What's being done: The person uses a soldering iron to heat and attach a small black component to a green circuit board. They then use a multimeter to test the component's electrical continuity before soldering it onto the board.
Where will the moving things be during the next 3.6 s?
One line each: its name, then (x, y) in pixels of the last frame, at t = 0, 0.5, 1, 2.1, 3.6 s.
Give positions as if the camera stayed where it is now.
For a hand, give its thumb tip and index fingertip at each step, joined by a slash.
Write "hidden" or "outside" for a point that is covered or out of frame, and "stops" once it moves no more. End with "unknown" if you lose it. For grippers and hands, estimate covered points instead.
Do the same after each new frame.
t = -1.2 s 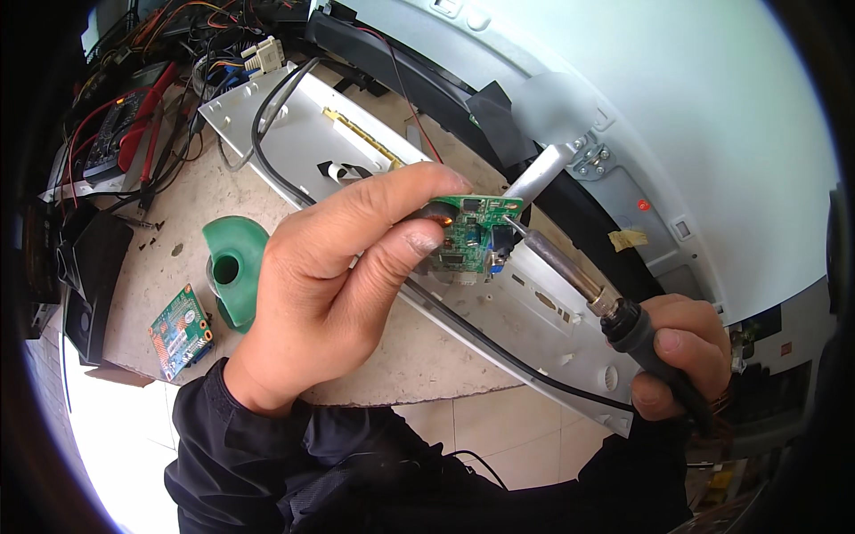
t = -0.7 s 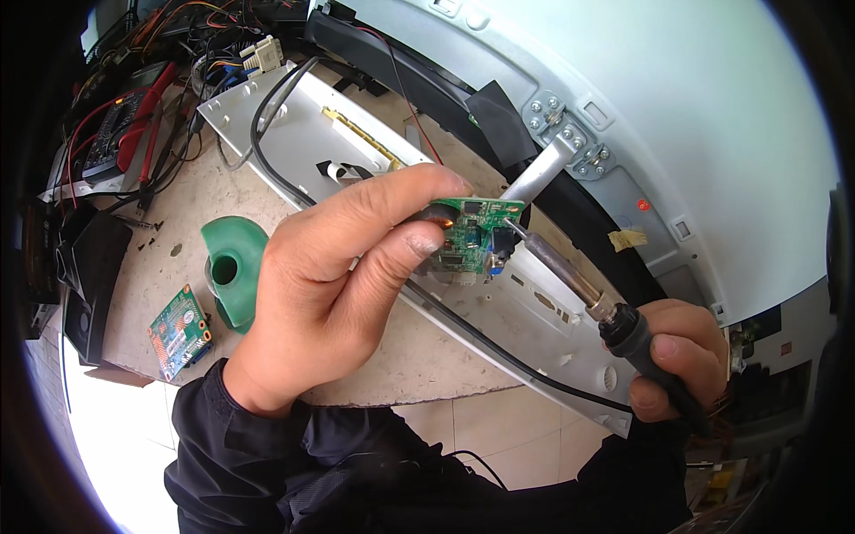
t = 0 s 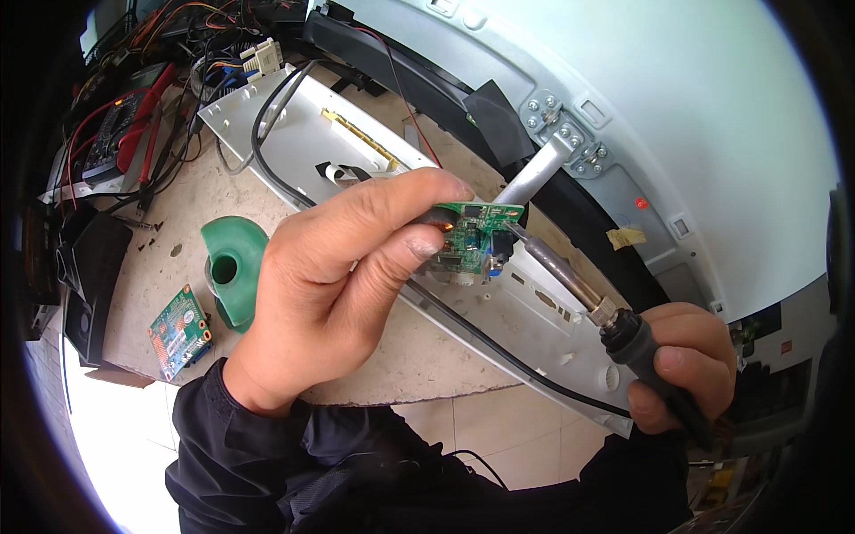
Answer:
soldering iron with black handle: (621, 331) (625, 326) (620, 332) (617, 343) (605, 352)
left hand: (443, 249)/(460, 192) (445, 251)/(464, 196) (442, 247)/(463, 193) (431, 233)/(442, 179) (447, 247)/(464, 192)
right hand: (611, 395)/(655, 358) (613, 396)/(661, 352) (608, 394)/(656, 357) (619, 399)/(640, 374) (603, 404)/(621, 395)

